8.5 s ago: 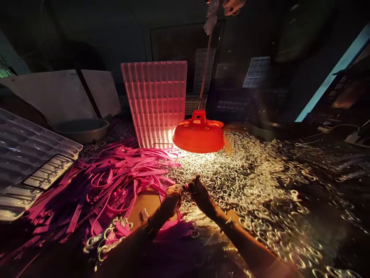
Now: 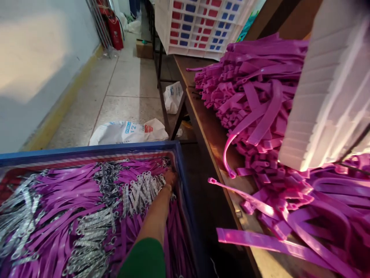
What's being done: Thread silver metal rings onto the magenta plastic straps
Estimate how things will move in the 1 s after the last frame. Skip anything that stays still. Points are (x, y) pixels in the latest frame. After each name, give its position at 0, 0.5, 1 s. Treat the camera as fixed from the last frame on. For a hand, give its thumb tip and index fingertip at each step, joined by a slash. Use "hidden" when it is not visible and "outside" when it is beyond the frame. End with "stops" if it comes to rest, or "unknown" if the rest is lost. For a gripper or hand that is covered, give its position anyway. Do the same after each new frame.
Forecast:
bundle of magenta straps with rings: (147, 167) (144, 169) (129, 195)
left hand: (176, 172)/(174, 171) (174, 167)/(173, 169) (173, 152)/(174, 139)

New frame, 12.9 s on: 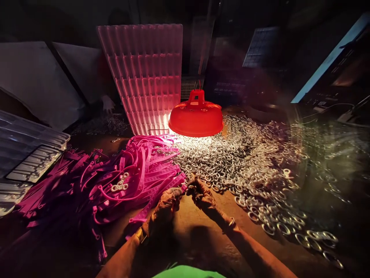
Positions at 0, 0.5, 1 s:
magenta plastic strap: (165, 204) (164, 212) (164, 221)
silver metal ring clasp: (190, 186) (188, 191) (186, 195)
right hand: (192, 192)/(190, 187) (190, 196)/(184, 193) (187, 199)/(183, 201)

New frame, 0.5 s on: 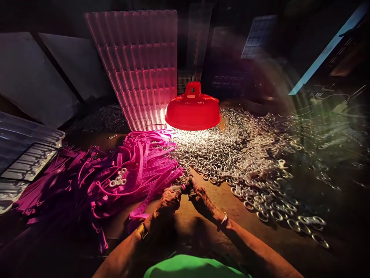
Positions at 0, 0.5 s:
magenta plastic strap: (163, 204) (162, 213)

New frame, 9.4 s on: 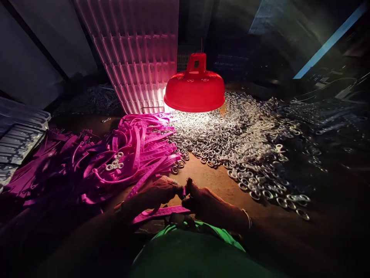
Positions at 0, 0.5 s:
magenta plastic strap: (165, 195) (159, 209)
silver metal ring clasp: (187, 192) (193, 211)
left hand: (185, 189)/(178, 196) (191, 207)/(182, 223)
right hand: (187, 206)/(182, 194) (187, 220)/(186, 206)

